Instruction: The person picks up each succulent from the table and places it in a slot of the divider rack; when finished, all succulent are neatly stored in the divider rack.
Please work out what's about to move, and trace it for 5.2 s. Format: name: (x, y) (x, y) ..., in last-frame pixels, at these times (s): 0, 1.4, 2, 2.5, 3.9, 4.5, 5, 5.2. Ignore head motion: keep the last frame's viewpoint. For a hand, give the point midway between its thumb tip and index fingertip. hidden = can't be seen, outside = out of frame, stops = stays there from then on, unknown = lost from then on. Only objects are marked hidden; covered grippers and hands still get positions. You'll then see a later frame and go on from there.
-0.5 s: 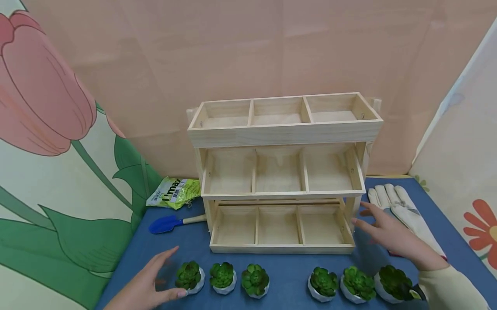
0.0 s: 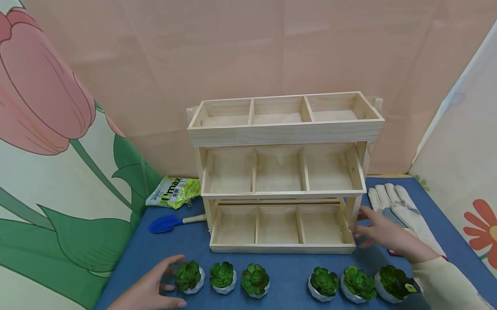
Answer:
small succulent in white pot: (189, 277) (190, 277) (188, 275) (190, 271) (230, 232) (239, 222) stops
left hand: (180, 274) (188, 278) (187, 274) (189, 269) (228, 233) (235, 221) stops

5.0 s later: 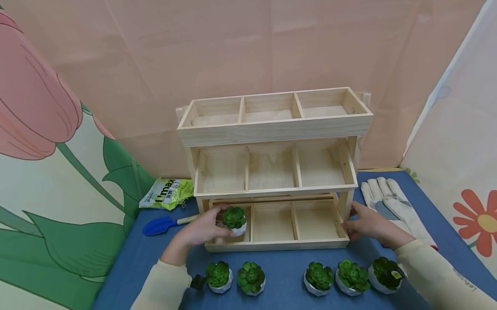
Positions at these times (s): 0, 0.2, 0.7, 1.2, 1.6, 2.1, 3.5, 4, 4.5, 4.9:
left hand: (231, 220) (230, 221) (231, 222) (234, 224) (234, 226) (234, 228) (219, 247) (215, 261) (216, 268) (215, 272)

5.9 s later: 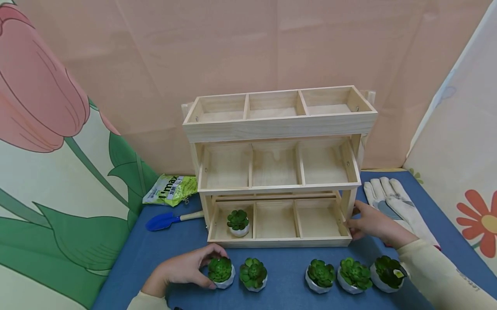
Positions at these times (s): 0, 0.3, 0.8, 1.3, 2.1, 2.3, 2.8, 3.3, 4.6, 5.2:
small succulent in white pot: (221, 272) (222, 271) (223, 269) (220, 267) (224, 258) (228, 254) (238, 238) (253, 225) (276, 217) (280, 220)
left hand: (217, 269) (219, 269) (219, 267) (216, 265) (220, 256) (224, 251) (234, 238) (249, 225) (272, 215) (277, 219)

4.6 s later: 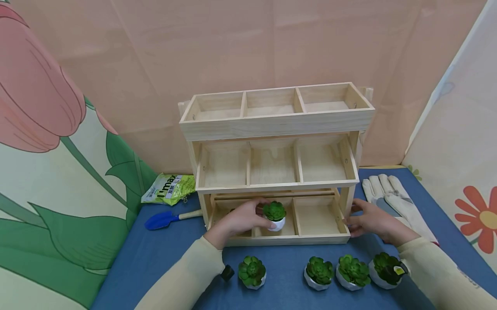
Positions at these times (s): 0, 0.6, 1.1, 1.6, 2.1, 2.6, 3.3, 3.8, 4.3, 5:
left hand: (271, 213) (276, 217) (276, 219) (275, 220) (269, 222) (256, 235) (239, 261) (239, 264) (244, 268) (247, 270)

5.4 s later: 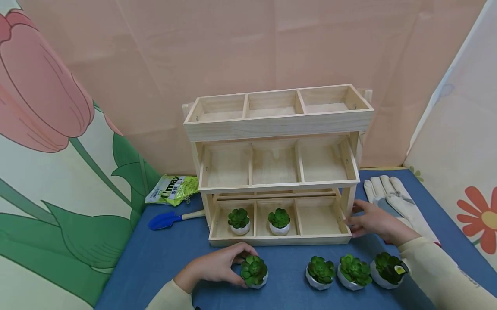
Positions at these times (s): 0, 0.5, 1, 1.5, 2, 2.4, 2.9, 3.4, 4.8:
small succulent in white pot: (254, 271) (255, 271) (256, 267) (260, 254) (270, 242) (277, 233) (285, 223) (296, 217) (326, 212)
left hand: (249, 269) (250, 270) (251, 265) (256, 253) (265, 239) (272, 232) (281, 224) (292, 217) (325, 212)

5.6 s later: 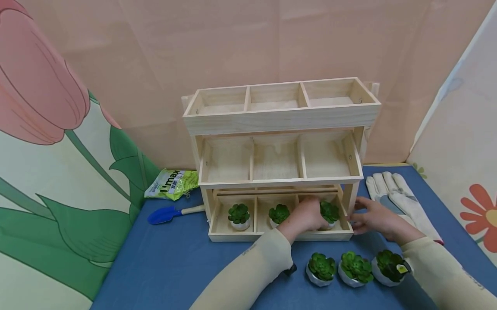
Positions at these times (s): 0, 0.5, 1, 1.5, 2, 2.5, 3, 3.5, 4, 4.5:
left hand: (325, 209) (325, 209) (319, 214) (295, 214) (251, 212) (210, 206) (200, 206) (206, 214) stops

